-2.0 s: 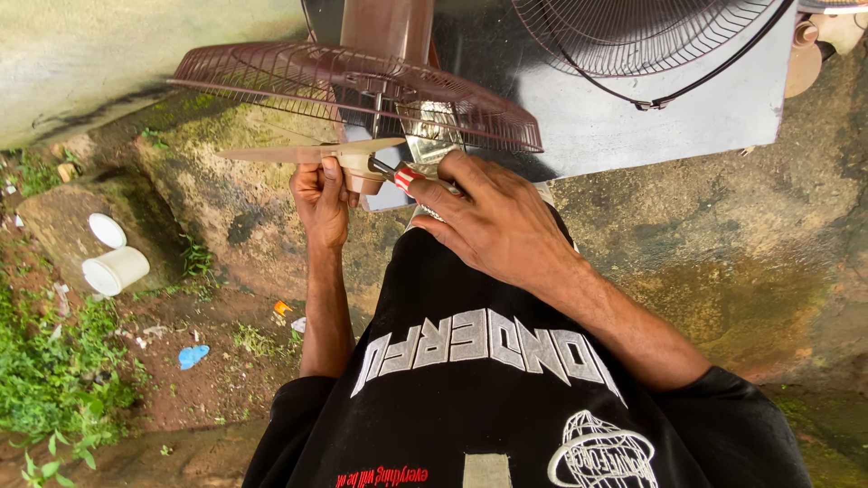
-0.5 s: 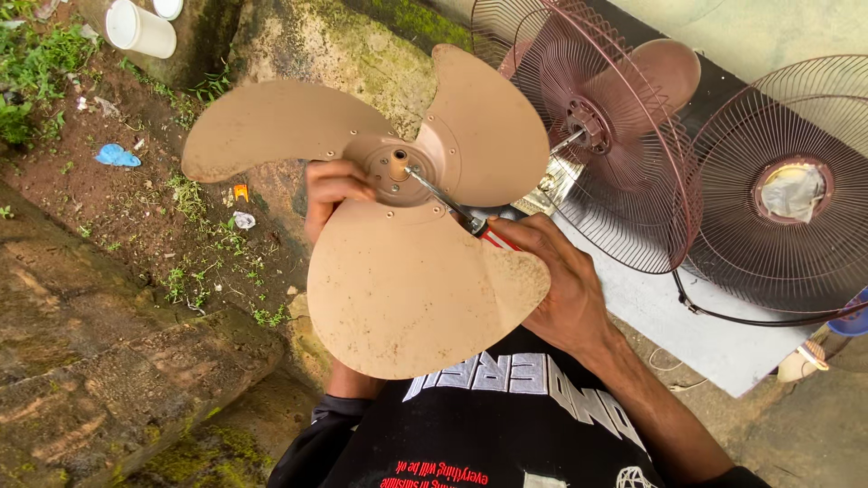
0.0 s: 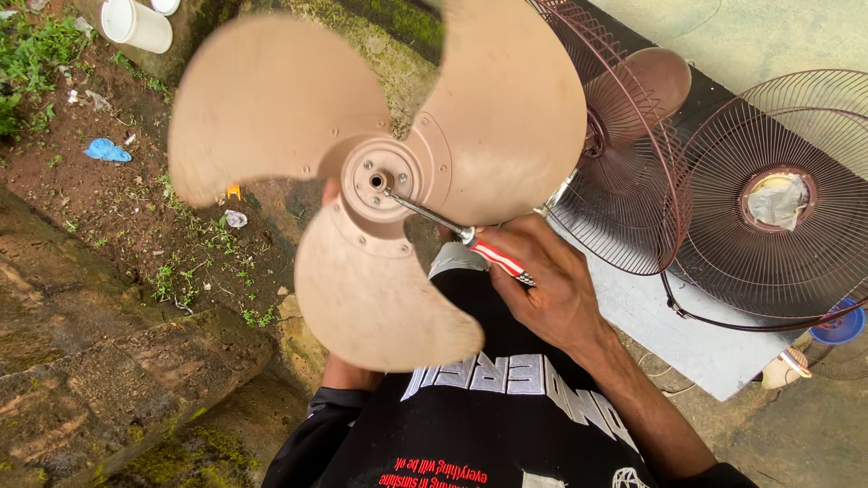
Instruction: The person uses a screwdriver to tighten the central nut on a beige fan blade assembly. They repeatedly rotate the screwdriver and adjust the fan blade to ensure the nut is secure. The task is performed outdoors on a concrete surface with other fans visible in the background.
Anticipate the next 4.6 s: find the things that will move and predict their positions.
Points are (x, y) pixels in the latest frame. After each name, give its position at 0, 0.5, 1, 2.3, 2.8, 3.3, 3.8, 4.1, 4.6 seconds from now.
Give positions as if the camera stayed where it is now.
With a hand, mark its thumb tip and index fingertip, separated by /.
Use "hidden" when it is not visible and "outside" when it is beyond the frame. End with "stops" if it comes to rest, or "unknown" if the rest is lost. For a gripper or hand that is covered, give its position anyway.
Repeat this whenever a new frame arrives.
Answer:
beige three-blade fan propeller: (381, 179) (393, 171) (419, 191) (392, 189) (388, 192) (389, 184) (392, 187) (403, 188) (401, 189)
screwdriver with stars-and-stripes handle: (468, 237) (482, 225) (495, 230) (466, 232) (456, 232) (466, 221) (469, 221) (469, 227) (462, 227)
left hand: (397, 186)/(372, 159) (370, 235)/(375, 195) (398, 234)/(407, 211) (393, 204)/(404, 198) (368, 180)/(386, 169) (366, 178)/(394, 178) (369, 176)/(399, 174) (379, 176)/(406, 172) (386, 183)/(411, 175)
right hand: (486, 264)/(483, 227) (490, 247)/(493, 217) (488, 250)/(505, 220) (487, 258)/(495, 227) (477, 258)/(487, 230) (506, 239)/(501, 213) (512, 237)/(509, 201) (492, 244)/(492, 216) (478, 265)/(476, 216)

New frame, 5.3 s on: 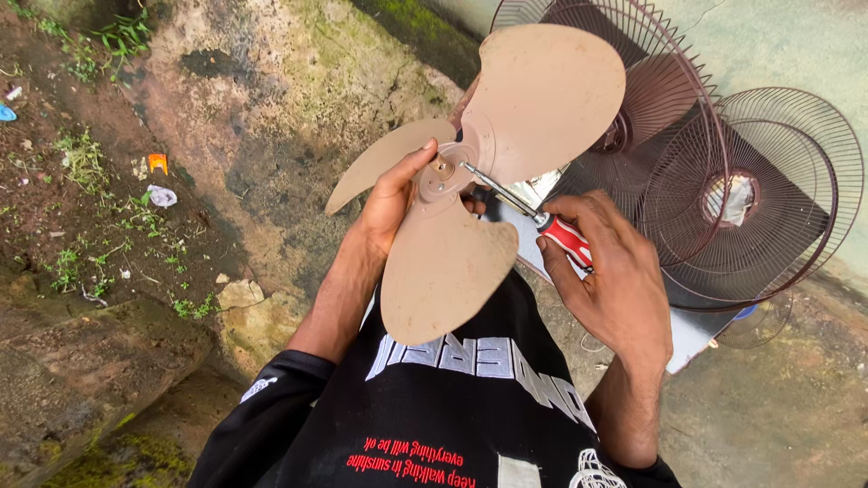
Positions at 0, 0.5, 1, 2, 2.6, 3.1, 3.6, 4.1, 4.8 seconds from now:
screwdriver with stars-and-stripes handle: (540, 218) (523, 228) (516, 237) (521, 226) (513, 222) (514, 224) (514, 232) stops
left hand: (426, 141)/(468, 159) (427, 138)/(475, 154) (435, 146)/(462, 150) (443, 153)/(447, 156) (439, 148)/(444, 148) (442, 151)/(443, 154) (447, 155)/(447, 159) (449, 152)/(447, 155) (465, 200)/(466, 192)
right hand: (545, 241)/(552, 207) (529, 253)/(536, 215) (531, 271)/(528, 222) (524, 245)/(535, 215) (520, 259)/(542, 237) (526, 264)/(538, 248) (542, 244)/(534, 249) (522, 267)/(515, 258) (532, 256)/(529, 261)

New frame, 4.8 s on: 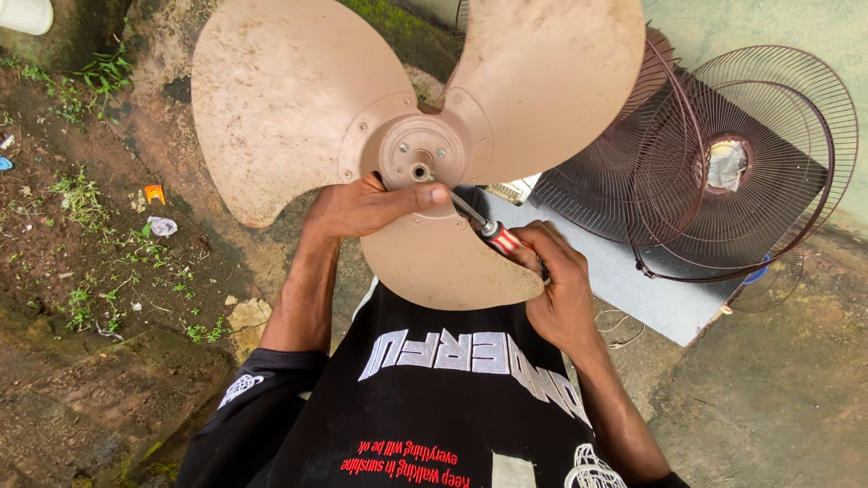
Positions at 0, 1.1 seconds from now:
beige three-blade fan propeller: (420, 156) (455, 176)
screwdriver with stars-and-stripes handle: (491, 230) (503, 244)
left hand: (440, 198)/(442, 189) (470, 219)/(477, 218)

